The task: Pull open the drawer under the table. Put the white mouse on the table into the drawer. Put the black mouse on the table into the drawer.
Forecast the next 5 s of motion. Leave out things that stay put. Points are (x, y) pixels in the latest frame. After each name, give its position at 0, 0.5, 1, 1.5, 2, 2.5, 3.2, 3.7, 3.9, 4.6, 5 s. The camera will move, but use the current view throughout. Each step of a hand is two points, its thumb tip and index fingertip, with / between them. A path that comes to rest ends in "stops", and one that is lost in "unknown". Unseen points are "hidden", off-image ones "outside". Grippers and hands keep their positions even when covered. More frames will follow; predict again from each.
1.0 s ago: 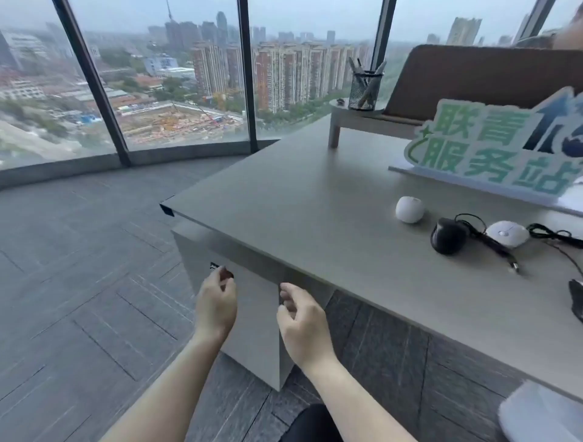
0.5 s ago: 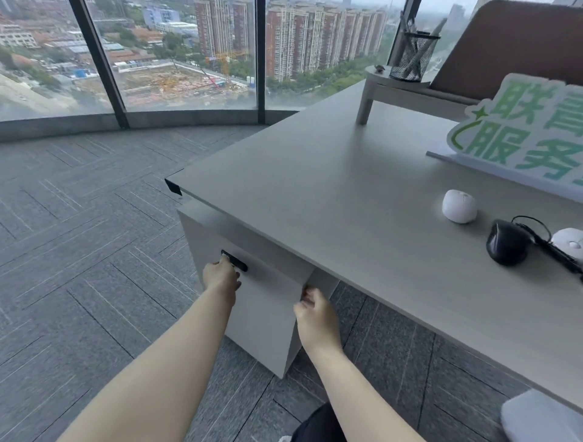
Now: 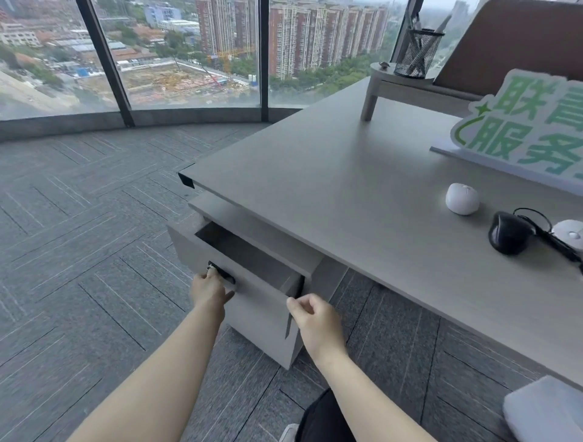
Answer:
gray cabinet drawer: (239, 268) (194, 331) (183, 332) stops
rounded white mouse: (462, 199) (462, 199) (462, 199) (462, 199) (465, 194) (433, 185) (183, 288) (198, 305) hidden hidden hidden
flat white mouse: (570, 233) (570, 233) (570, 233) (570, 233) (565, 230) outside (229, 275) hidden hidden hidden hidden
black wired mouse: (509, 232) (509, 232) (509, 232) (509, 232) (509, 232) (509, 232) (509, 232) (509, 232) (509, 232) (509, 232) (523, 230)
left hand: (212, 272)/(215, 272) (110, 364)/(121, 362) (45, 383)/(52, 370) (410, 227)/(413, 216) (477, 206)/(472, 185) (442, 198)/(436, 172) (189, 300)/(174, 280) (207, 313)/(188, 295) (196, 287)/(181, 273) (518, 255)/(497, 217) (529, 247)/(518, 219)
right hand: (290, 299)/(291, 311) (186, 440)/(203, 440) (194, 415)/(201, 429) (523, 260)/(514, 239) (569, 226)/(556, 216) outside (226, 284)/(221, 263) (235, 305)/(231, 292) (231, 284)/(226, 272) outside outside

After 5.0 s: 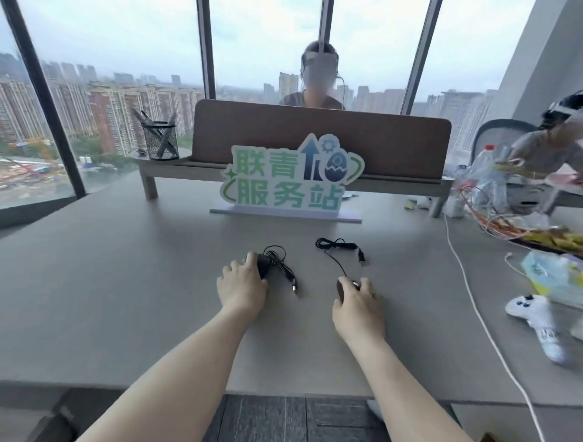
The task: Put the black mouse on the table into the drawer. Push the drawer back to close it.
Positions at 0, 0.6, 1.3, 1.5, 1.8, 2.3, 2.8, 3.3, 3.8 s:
gray cabinet drawer: (41, 430) (41, 430) (41, 430) (41, 430) (41, 430) (41, 430) outside outside outside
black wired mouse: (261, 266) outside outside outside outside outside outside outside hidden
black and silver wired mouse: (350, 292) (98, 248) outside outside outside outside outside outside hidden
left hand: (264, 279)/(253, 260) outside outside outside outside unknown
right hand: (341, 300)/(342, 283) (59, 269)/(56, 214) outside outside outside outside outside outside outside/(87, 392)

